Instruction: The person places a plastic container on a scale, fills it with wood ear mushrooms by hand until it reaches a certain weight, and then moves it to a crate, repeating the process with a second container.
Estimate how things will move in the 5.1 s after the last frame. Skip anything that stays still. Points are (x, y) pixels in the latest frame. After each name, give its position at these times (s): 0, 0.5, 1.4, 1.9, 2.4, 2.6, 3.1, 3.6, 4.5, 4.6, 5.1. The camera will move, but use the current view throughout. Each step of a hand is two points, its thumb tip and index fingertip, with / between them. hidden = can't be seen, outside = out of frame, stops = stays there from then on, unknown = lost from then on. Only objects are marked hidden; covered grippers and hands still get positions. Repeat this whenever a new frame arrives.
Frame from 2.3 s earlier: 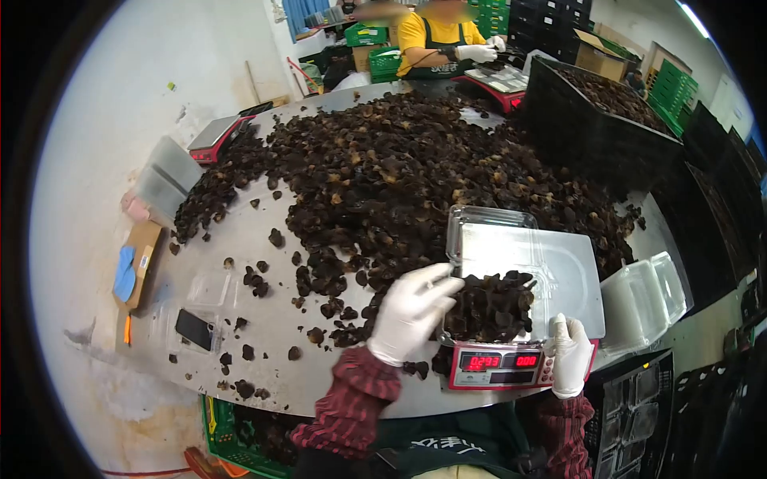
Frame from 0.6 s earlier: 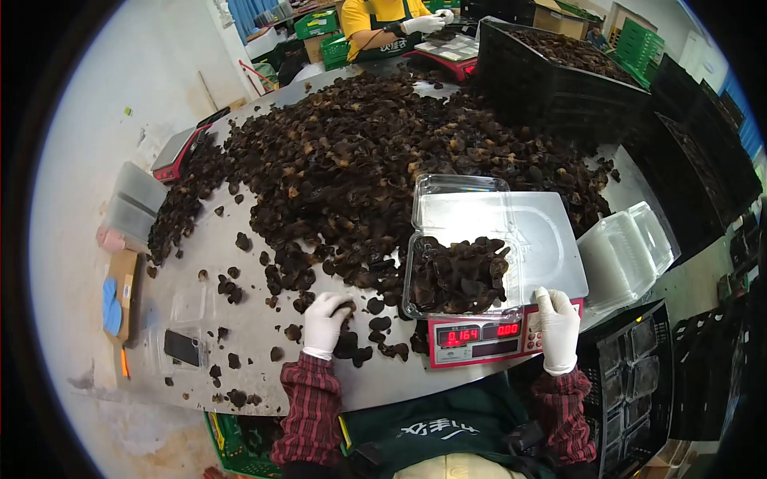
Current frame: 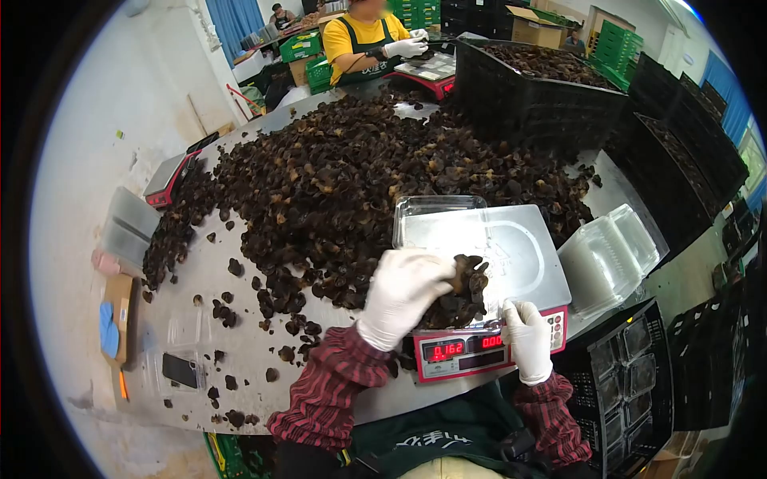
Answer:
clear plastic clamshell container: (443, 263) (442, 267) (444, 287) (655, 350) hidden hidden hidden hidden hidden hidden hidden
left hand: (442, 286)/(449, 273) (407, 239)/(399, 208) (400, 329)/(390, 294) (430, 340)/(425, 313) (381, 330)/(385, 318) (373, 276)/(367, 250) (342, 341)/(346, 316) (341, 250)/(343, 239) (304, 322)/(312, 310) (268, 370)/(271, 359) (288, 323)/(287, 311)
right hand: (506, 305)/(503, 311) (495, 308)/(494, 331) (499, 312)/(495, 321) (677, 381)/(672, 383) (634, 399)/(617, 406) (662, 335)/(648, 346) (603, 272)/(610, 279) (595, 275)/(602, 272) (593, 272)/(605, 277) (592, 274)/(604, 277) (594, 275)/(603, 268)

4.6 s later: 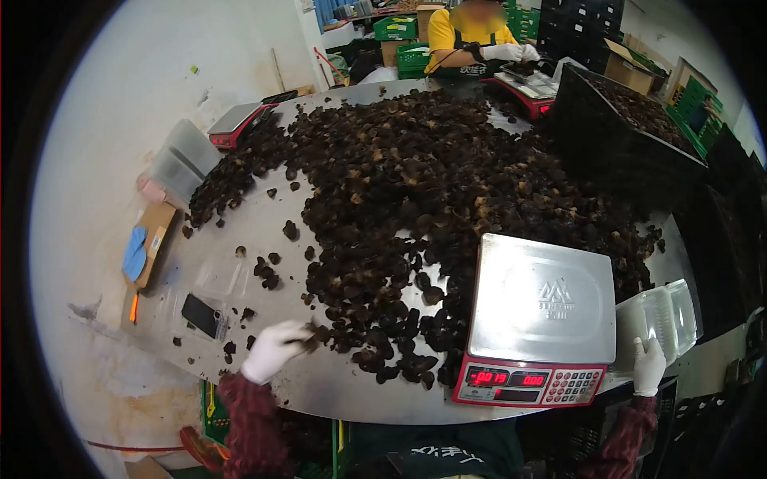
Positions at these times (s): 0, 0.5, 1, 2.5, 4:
clear plastic clamshell container: (657, 321) (655, 324) (656, 323) (545, 302) (518, 291)
left hand: (303, 350)/(309, 340) (339, 308)/(341, 295) (376, 271)/(379, 261) (361, 299)/(365, 292) (387, 274)/(402, 262)
right hand: (638, 340)/(647, 346) (638, 341)/(647, 337) (643, 338)/(647, 347) (580, 355)/(595, 347) (569, 328)/(559, 337)

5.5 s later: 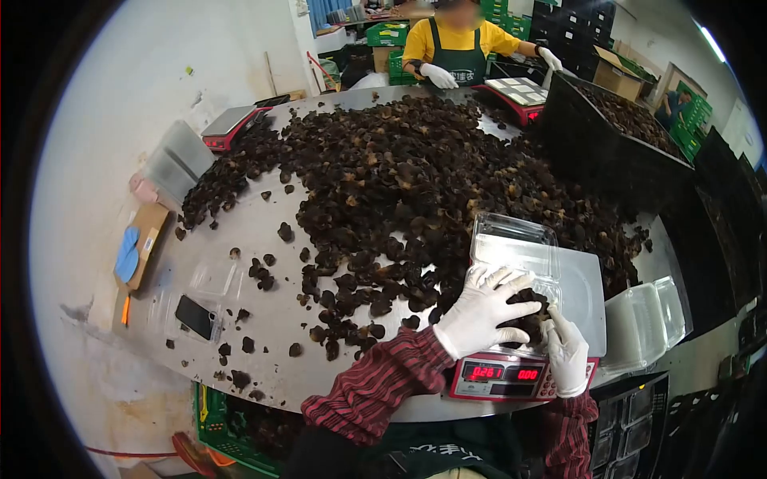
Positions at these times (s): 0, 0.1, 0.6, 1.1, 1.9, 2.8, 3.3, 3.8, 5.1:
left hand: (524, 335)/(536, 304) (505, 307)/(513, 277) (413, 293)/(412, 283) (525, 334)/(539, 308) (477, 292)/(487, 285) (293, 363)/(295, 357) (398, 385)/(402, 360) (439, 319)/(438, 303) (195, 305)/(175, 283)
right hand: (550, 328)/(554, 309) (557, 326)/(567, 304) (554, 326)/(568, 313) (554, 328)/(560, 317) (556, 333)/(573, 319) (579, 310)/(584, 298) (583, 321)/(587, 309) (557, 334)/(558, 327) (598, 350)/(596, 346)

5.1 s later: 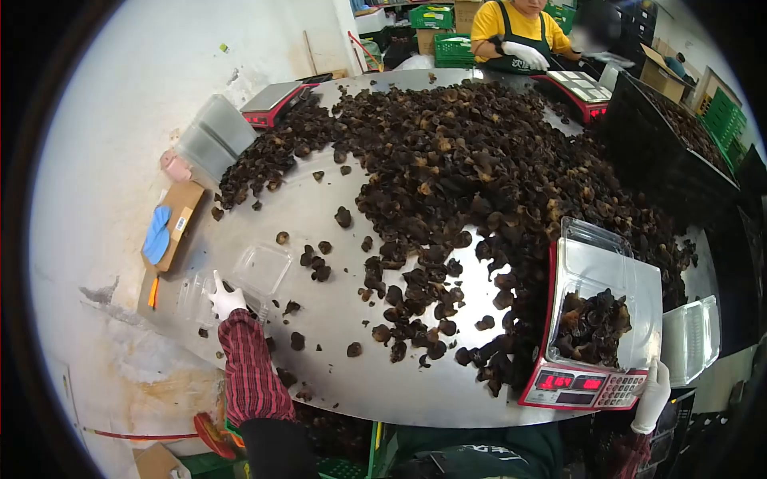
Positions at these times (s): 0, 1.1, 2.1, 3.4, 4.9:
clear plastic clamshell container: (592, 299) (592, 299) (592, 299) (589, 324) hidden
left hand: (235, 293)/(212, 270) (452, 280)/(451, 248) (534, 282)/(538, 270) (552, 347)/(550, 318) (543, 382)/(553, 372)
right hand: (654, 365)/(651, 360) (629, 342)/(628, 336) (629, 348)/(625, 348) (621, 365)/(610, 375) (697, 356)/(700, 356)

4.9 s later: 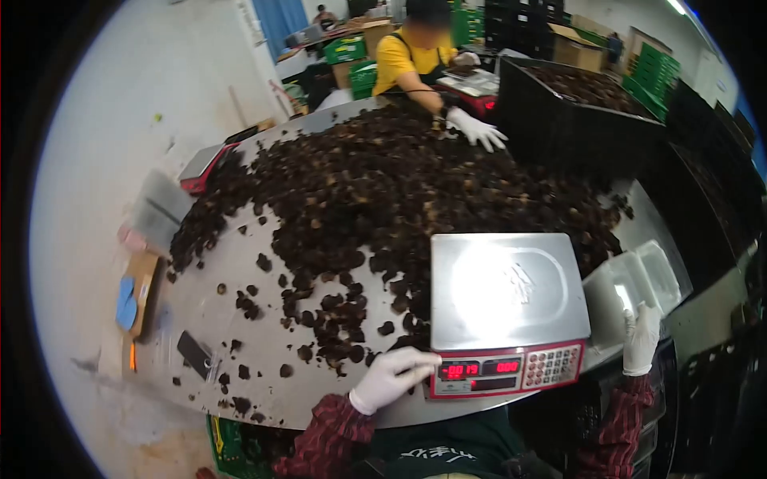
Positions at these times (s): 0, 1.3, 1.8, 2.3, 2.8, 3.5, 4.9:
clear plastic clamshell container: (635, 285) (631, 289) (505, 285) (497, 283) stops
left hand: (427, 371)/(436, 361) (362, 233)/(361, 223) (342, 264)/(353, 253) (387, 262)/(386, 258) (267, 384)/(265, 366) (354, 229)/(351, 226) (360, 320)/(361, 312)
right hand: (635, 309)/(641, 308) (623, 311)/(634, 319) (500, 376)/(514, 347) (563, 335)/(571, 347) (566, 320)/(569, 337) (574, 326)/(576, 342) (549, 328)/(548, 338)

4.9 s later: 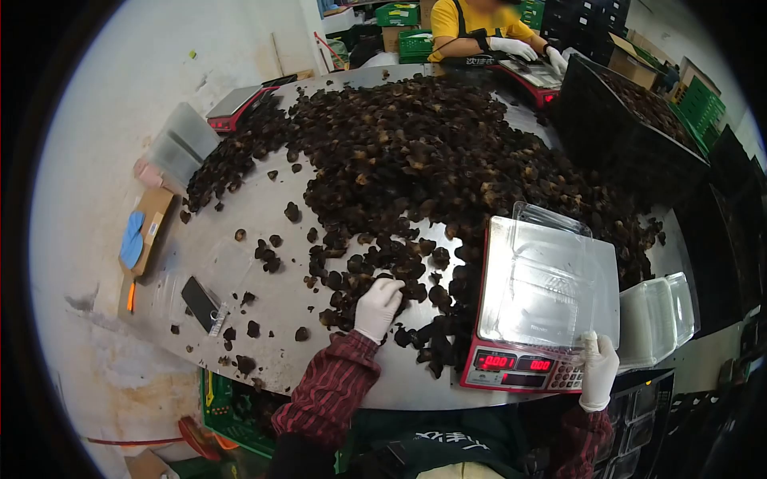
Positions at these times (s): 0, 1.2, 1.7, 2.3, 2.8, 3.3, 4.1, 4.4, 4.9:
clear plastic clamshell container: (544, 280) (532, 280) stops
left hand: (399, 293)/(402, 284) (520, 322)/(532, 293) (431, 286)/(434, 261) (372, 323)/(383, 307) (488, 300)/(514, 286) (356, 299)/(353, 273) (343, 322)/(345, 313) (406, 332)/(409, 323) (513, 303)/(526, 286)
right hand: (590, 334)/(584, 344) (574, 330)/(565, 344) (582, 327)/(570, 343) (578, 331)/(573, 337) (568, 328)/(568, 328) (593, 326)/(584, 336) (591, 330)/(580, 340) (585, 331)/(578, 338) (569, 324)/(568, 322)

